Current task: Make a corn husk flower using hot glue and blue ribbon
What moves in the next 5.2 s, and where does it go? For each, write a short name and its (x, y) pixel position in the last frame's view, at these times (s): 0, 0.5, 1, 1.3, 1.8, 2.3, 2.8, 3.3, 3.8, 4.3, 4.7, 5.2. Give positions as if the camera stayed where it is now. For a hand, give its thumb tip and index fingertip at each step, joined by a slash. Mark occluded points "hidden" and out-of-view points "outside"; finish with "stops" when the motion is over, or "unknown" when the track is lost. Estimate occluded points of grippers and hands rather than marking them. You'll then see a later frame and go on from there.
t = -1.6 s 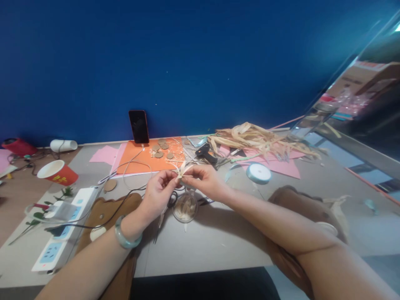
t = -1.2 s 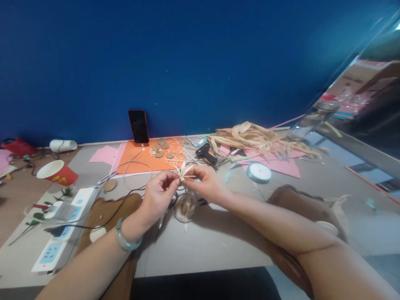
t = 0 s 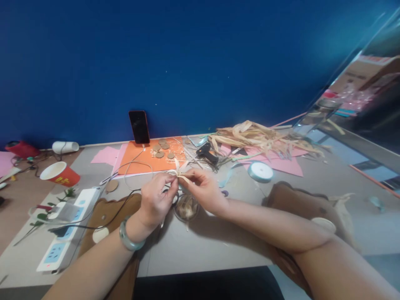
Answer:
left hand: (175, 182)/(177, 180) (175, 186)/(182, 177) (178, 189)/(184, 173) (178, 190)/(186, 174) (178, 177)/(173, 176) (178, 179)/(177, 178) (177, 179)/(176, 178) (176, 178)/(176, 179) (178, 177)/(177, 178) (178, 180)/(179, 178) (181, 179)/(176, 182) (186, 184)/(178, 184)
right hand: (178, 179)/(181, 182) (179, 177)/(182, 179) (183, 172)/(185, 175) (184, 171)/(185, 174) (180, 176)/(184, 180) (180, 176)/(183, 180) (180, 178)/(180, 179) (181, 178)/(181, 181) (179, 177)/(180, 180) (182, 175)/(182, 177) (182, 179)/(183, 180) (181, 183)/(184, 183)

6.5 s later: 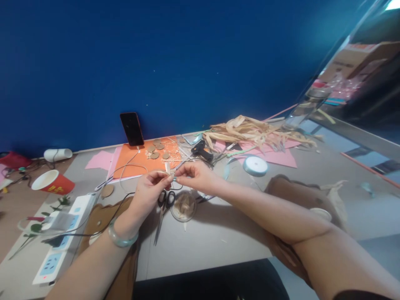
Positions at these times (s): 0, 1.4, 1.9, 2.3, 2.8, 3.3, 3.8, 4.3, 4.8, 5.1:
corn husk flower: (170, 173) (170, 174) (170, 177) (170, 177) (170, 175) (170, 175) (171, 179) (168, 186) (170, 181) (171, 178)
left hand: (173, 177)/(169, 179) (177, 181)/(172, 181) (174, 185)/(172, 191) (175, 185)/(171, 186) (175, 184)/(170, 186) (176, 186)/(171, 183) (173, 190)/(172, 201) (177, 196)/(173, 198) (177, 189)/(167, 191) (180, 185)/(170, 188)
right hand: (175, 179)/(175, 179) (173, 181)/(178, 181) (176, 188)/(182, 187) (174, 188)/(179, 186) (175, 186)/(178, 185) (174, 184)/(180, 184) (176, 192)/(184, 190) (175, 195)/(182, 194) (173, 192)/(178, 192) (174, 187)/(177, 187)

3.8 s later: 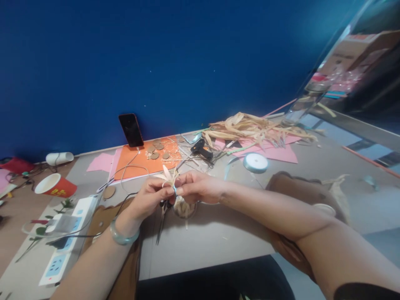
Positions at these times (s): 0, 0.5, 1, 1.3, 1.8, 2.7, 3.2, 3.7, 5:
corn husk flower: (170, 179) (168, 186) (169, 181) (170, 178) (170, 179) (170, 172) (172, 172) (172, 173) (168, 168)
left hand: (173, 190)/(172, 201) (176, 196)/(173, 198) (177, 189)/(167, 191) (179, 185)/(170, 188) (174, 191)/(174, 189) (175, 177)/(172, 181) (176, 181)/(171, 184) (176, 181)/(169, 184) (171, 174)/(174, 176)
right hand: (175, 191)/(184, 189) (174, 195)/(182, 193) (172, 192)/(177, 191) (173, 187)/(177, 187) (176, 193)/(182, 191) (175, 182)/(178, 182) (176, 187)/(180, 185) (175, 181)/(183, 184) (173, 181)/(179, 182)

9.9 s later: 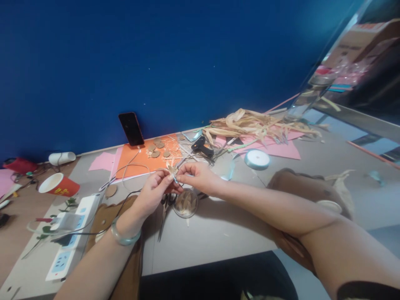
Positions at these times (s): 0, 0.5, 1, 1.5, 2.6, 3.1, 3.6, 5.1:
corn husk flower: (172, 172) (172, 172) (172, 171) (171, 170) (173, 169) (175, 183) (173, 180) (176, 164)
left hand: (176, 175)/(172, 179) (175, 175)/(173, 180) (178, 175)/(174, 179) (178, 176)/(173, 180) (175, 180)/(172, 179) (175, 195)/(174, 196) (176, 189)/(170, 188) (177, 176)/(179, 181)
right hand: (175, 177)/(178, 180) (175, 177)/(178, 181) (175, 178)/(178, 181) (175, 179)/(177, 179) (177, 180)/(182, 180) (182, 198)/(184, 197) (179, 191)/(183, 190) (177, 174)/(181, 173)

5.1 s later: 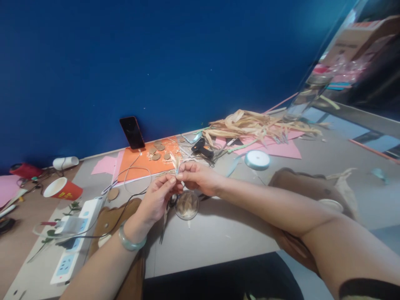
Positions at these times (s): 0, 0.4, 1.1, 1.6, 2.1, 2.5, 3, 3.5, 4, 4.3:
corn husk flower: (176, 166) (177, 169) (176, 171) (176, 171) (177, 177) (176, 178) (176, 174) (173, 173) (171, 181) (170, 182)
left hand: (177, 178)/(179, 183) (177, 180)/(177, 185) (171, 181)/(171, 185) (172, 181)/(173, 179) (174, 179)/(179, 184) (176, 185)/(180, 188) (173, 185)/(178, 180) (176, 184)/(174, 191) (175, 191)/(175, 196) (176, 193)/(169, 198)
right hand: (177, 176)/(181, 175) (176, 178)/(181, 176) (173, 178)/(179, 178) (175, 176)/(179, 177) (176, 187)/(179, 187) (181, 180)/(180, 183) (175, 180)/(181, 183) (177, 186)/(180, 185) (178, 195)/(183, 191) (176, 196)/(182, 194)

